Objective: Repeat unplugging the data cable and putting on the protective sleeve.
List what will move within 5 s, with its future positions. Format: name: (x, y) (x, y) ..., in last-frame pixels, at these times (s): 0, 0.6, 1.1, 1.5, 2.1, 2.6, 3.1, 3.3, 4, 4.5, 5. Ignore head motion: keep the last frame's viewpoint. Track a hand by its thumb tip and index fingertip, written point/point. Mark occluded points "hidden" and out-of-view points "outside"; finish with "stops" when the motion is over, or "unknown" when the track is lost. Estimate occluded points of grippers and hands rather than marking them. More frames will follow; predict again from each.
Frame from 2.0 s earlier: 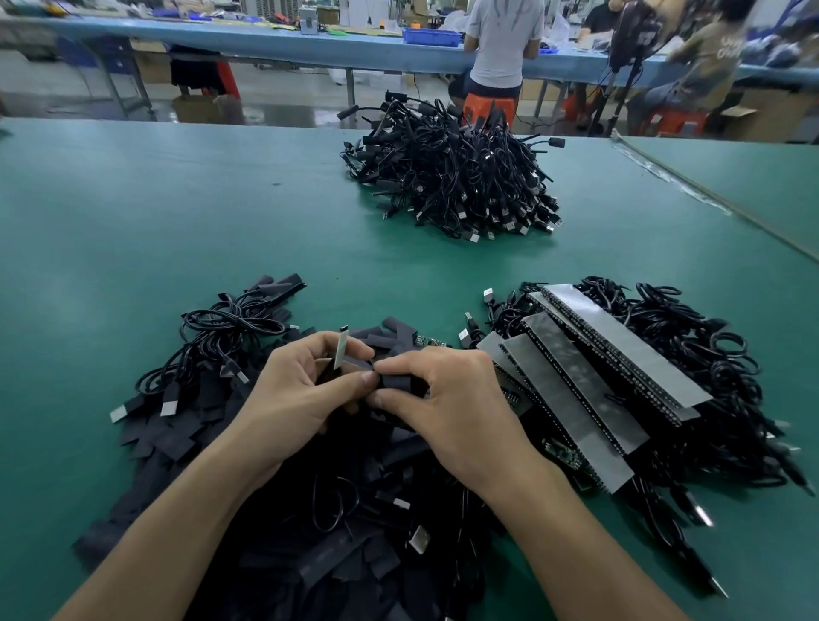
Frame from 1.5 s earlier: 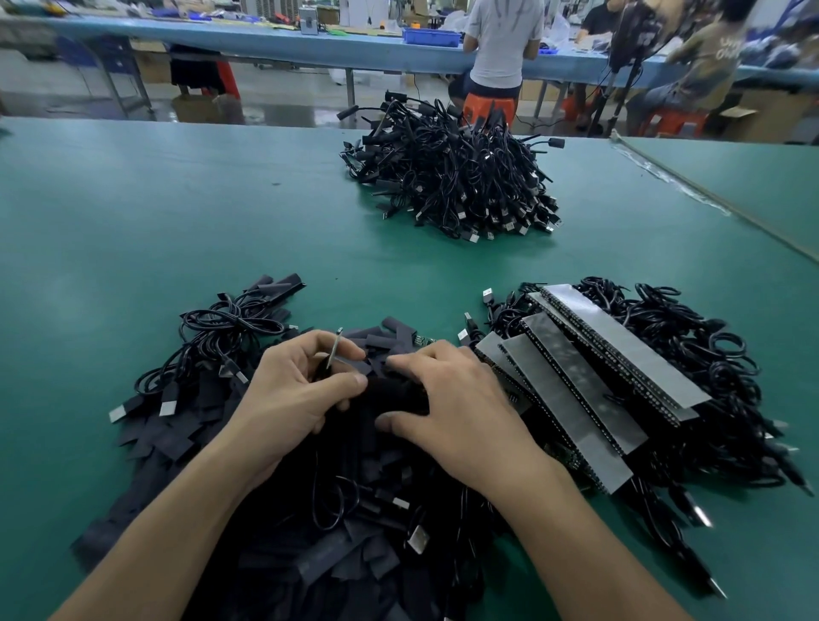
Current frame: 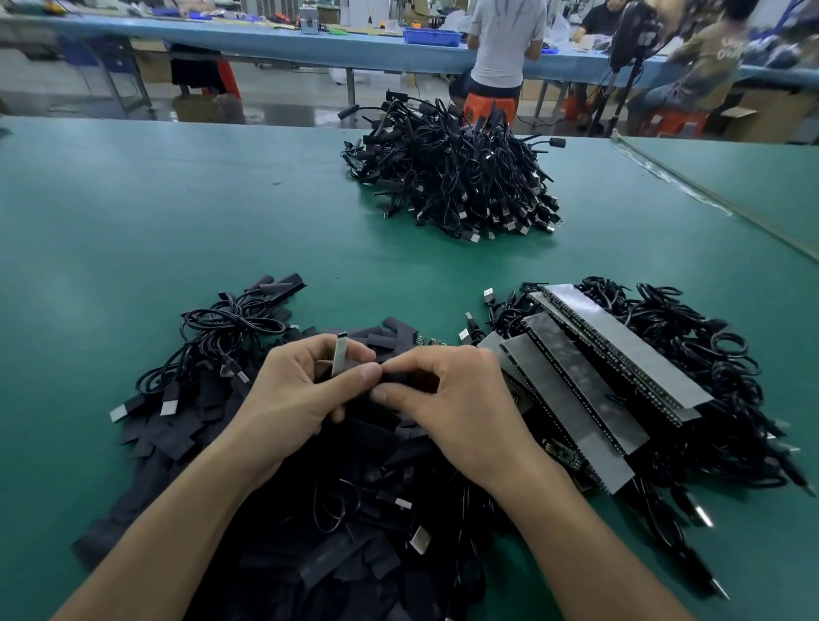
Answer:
black protective sleeve: (403, 379) (396, 369) (406, 370) (403, 378) (402, 376) (394, 380) (399, 370) (401, 369) (397, 382) (400, 386) (394, 365)
left hand: (378, 372)/(373, 363) (343, 347)/(376, 346) (364, 363)/(382, 358) (357, 361)/(385, 361) (360, 365)/(385, 365) (367, 370)/(370, 370) (369, 361)/(371, 372) (369, 360)/(367, 380) (367, 372)/(375, 378) (374, 377)/(380, 388) (372, 366)/(376, 379)
right hand: (371, 391)/(368, 366) (381, 379)/(388, 355) (387, 374)/(388, 368) (382, 383)/(385, 373) (383, 383)/(388, 362) (379, 391)/(386, 370) (389, 377)/(395, 362) (389, 377)/(397, 356) (381, 389)/(390, 363) (382, 390)/(386, 371) (396, 370)/(408, 349)

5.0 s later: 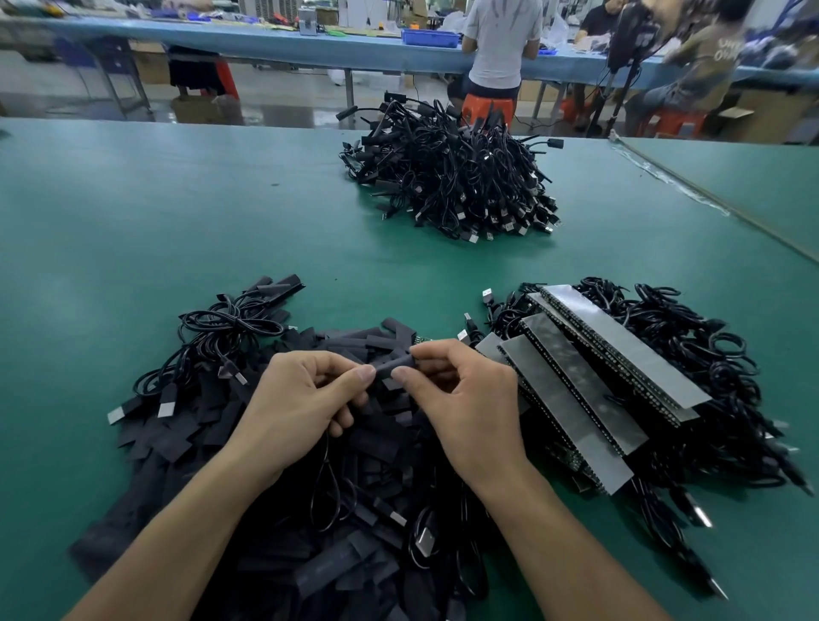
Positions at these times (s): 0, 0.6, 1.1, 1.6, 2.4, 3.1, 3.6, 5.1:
black USB cable with small circuit board: (328, 481) (333, 478) (333, 478) (337, 480) (337, 475) (230, 327) (226, 337) (226, 337)
black protective sleeve: (392, 366) (388, 362) (390, 371) (393, 362) (387, 361) (235, 259) (285, 290) (285, 290)
left hand: (370, 368)/(374, 381) (365, 372)/(373, 374) (368, 376)/(372, 372) (364, 372)/(370, 373) (361, 365)/(365, 367) (215, 258)/(214, 264) (380, 346)/(383, 354) (447, 441)/(441, 408)
right hand: (394, 371)/(406, 350) (401, 364)/(399, 345) (380, 386)/(392, 347) (401, 367)/(412, 346) (403, 364)/(405, 349) (464, 402)/(442, 366) (445, 412)/(434, 387) (505, 379)/(462, 374)

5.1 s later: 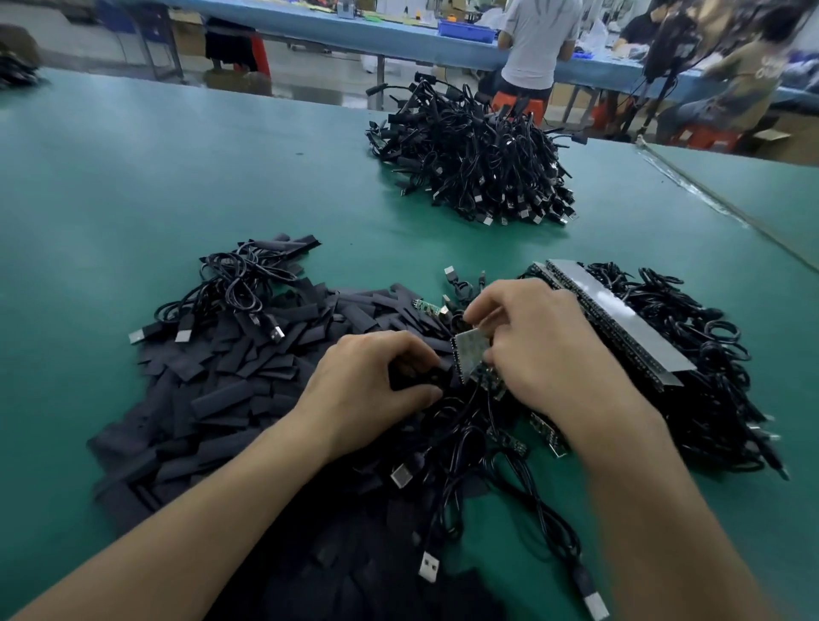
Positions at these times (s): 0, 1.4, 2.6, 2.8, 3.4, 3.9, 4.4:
circuit board panel with attached cables: (473, 355) (474, 347) (426, 321) (427, 321) (426, 333) (423, 339) (472, 331)
black USB cable with small circuit board: hidden hidden (411, 418) (413, 423) (414, 430) (409, 408) (331, 354)
left hand: (442, 393)/(439, 363) (441, 388)/(431, 358) (420, 330)/(408, 325) (423, 338)/(414, 330) (407, 346)/(400, 343) (409, 322)/(401, 327) (337, 247)/(359, 242)
right hand: (503, 339)/(463, 328) (465, 398)/(474, 350) (405, 302)/(417, 308) (409, 302)/(406, 313) (405, 310)/(403, 326) (396, 308)/(403, 322) (358, 397)/(384, 361)

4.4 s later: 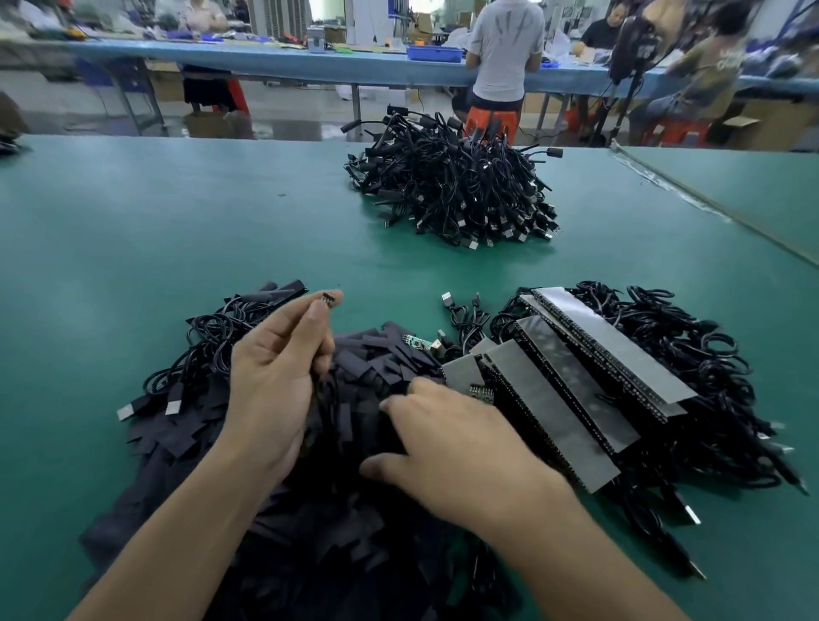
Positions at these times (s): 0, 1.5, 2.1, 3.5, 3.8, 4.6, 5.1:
black USB cable with small circuit board: (325, 416) (311, 457) (300, 457) (299, 467) (298, 475) (313, 457) (314, 449)
left hand: (321, 305)/(343, 297) (364, 373)/(374, 359) (341, 364)/(358, 358) (348, 372)/(365, 372) (365, 373)/(370, 369) (368, 385)/(369, 382) (355, 367)/(360, 380)
right hand: (358, 453)/(381, 409) (366, 394)/(368, 355) (384, 368)/(385, 366) (365, 392)/(370, 375) (368, 385)/(365, 375) (374, 384)/(376, 374) (371, 387)/(380, 364)

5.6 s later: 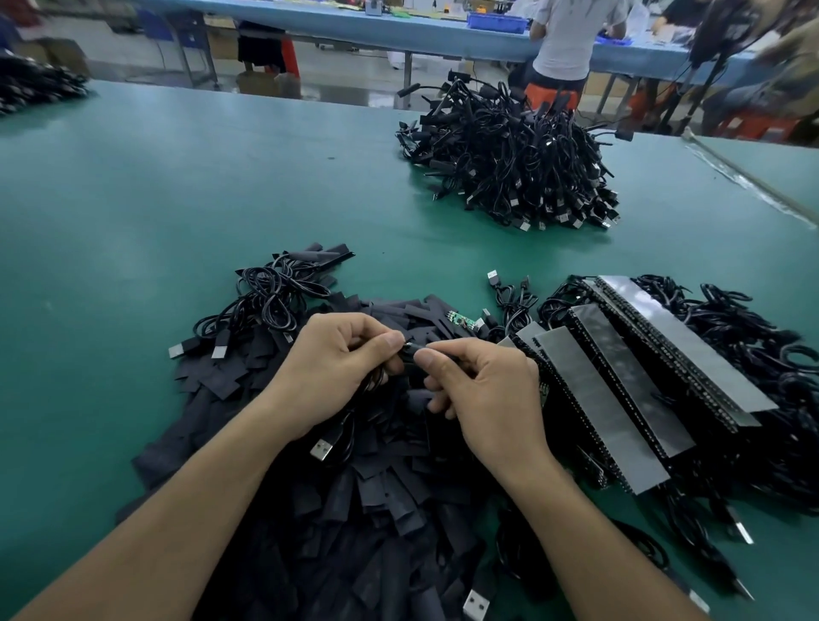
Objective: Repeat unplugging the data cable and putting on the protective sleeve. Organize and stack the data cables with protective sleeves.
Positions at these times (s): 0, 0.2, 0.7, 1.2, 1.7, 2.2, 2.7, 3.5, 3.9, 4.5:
black USB cable with small circuit board: (351, 412) (354, 413) (356, 411) (357, 417) (363, 413) (362, 412) (363, 411) (404, 328) (294, 281) (273, 274)
black protective sleeve: (420, 353) (426, 354) (429, 354) (436, 357) (430, 337) (428, 336) (431, 336) (477, 274) hidden hidden
left hand: (397, 335)/(399, 354) (401, 334)/(401, 355) (403, 333)/(406, 353) (412, 348)/(413, 359) (405, 346)/(406, 347) (405, 346)/(406, 350) (408, 348)/(408, 347) (440, 347)/(419, 301) (321, 302)/(265, 219) (317, 316)/(303, 284)
right hand: (418, 350)/(420, 355) (418, 354)/(420, 346) (422, 352)/(421, 346) (417, 357)/(418, 345) (441, 341)/(449, 326) (439, 339)/(445, 313) (436, 340)/(449, 325) (487, 285)/(503, 276) (491, 380)/(472, 355) (484, 347)/(511, 344)

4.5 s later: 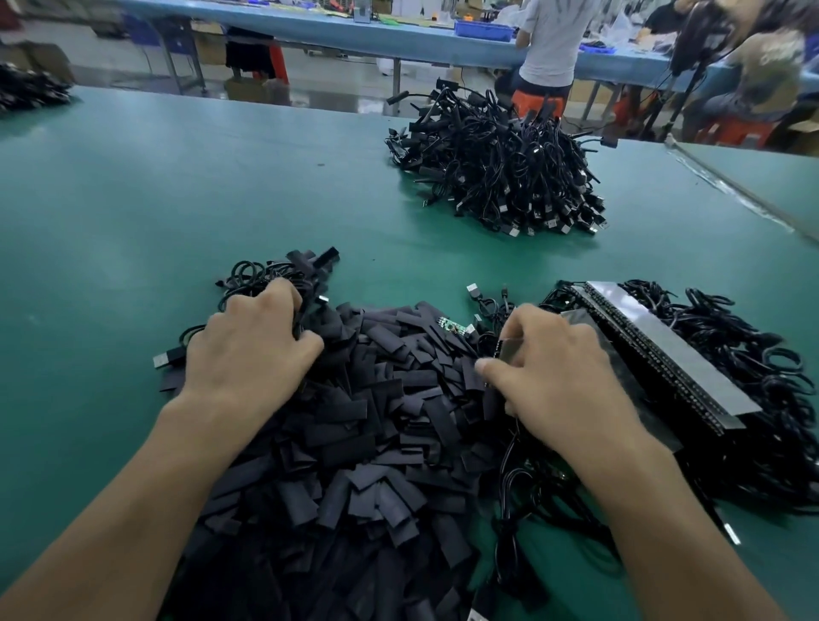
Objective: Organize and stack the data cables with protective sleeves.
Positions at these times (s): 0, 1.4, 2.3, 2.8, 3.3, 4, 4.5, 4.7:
circuit board panel with attached cables: hidden (447, 358) (465, 352) (492, 347) (493, 337) stops
black USB cable with small circuit board: hidden (462, 445) (414, 385) (333, 402) (364, 442) (363, 451) stops
black protective sleeve: hidden hidden hidden hidden hidden (393, 367) (406, 348) (407, 362)
left hand: (307, 325)/(293, 293) (444, 369)/(431, 361) (397, 293)/(406, 320) (328, 270)/(345, 287) (351, 317)/(360, 311) (370, 333)/(382, 328) (389, 315)/(397, 325) (398, 345)/(394, 331)
right hand: (475, 354)/(502, 351) (418, 338)/(428, 316) (451, 297)/(457, 322) (486, 333)/(491, 310) (479, 385)/(449, 375) (407, 367)/(400, 363) (409, 365)/(414, 369) (400, 374)/(407, 366)

